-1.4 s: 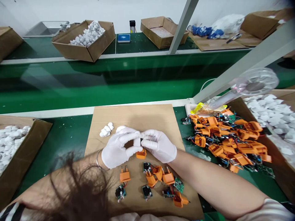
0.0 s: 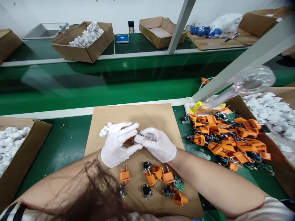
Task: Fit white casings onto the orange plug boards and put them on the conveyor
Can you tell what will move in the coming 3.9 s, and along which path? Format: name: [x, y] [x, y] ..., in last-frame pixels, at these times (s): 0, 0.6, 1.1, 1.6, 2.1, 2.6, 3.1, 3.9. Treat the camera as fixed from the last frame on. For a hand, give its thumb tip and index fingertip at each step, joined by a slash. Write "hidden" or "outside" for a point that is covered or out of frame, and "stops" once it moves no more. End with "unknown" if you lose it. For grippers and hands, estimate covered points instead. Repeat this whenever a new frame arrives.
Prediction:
white plastic casing: [138, 139] [139, 144] [140, 146] [140, 149] [138, 145] stops
orange plug with wired circuit board: [141, 134] [136, 132] [134, 131] [136, 137] [138, 135] [139, 135] [141, 138] [138, 131]
left hand: [140, 142]/[139, 133] [140, 142]/[143, 135] [136, 144]/[143, 137] [141, 149]/[144, 141] [144, 150]/[145, 136] [143, 149]/[146, 137] [143, 148]/[146, 135] [145, 152]/[147, 136]
right hand: [139, 144]/[142, 136] [143, 139]/[140, 137] [140, 136]/[140, 143] [139, 142]/[142, 154] [142, 149]/[139, 147] [138, 152]/[141, 152] [143, 146]/[141, 151] [139, 146]/[139, 147]

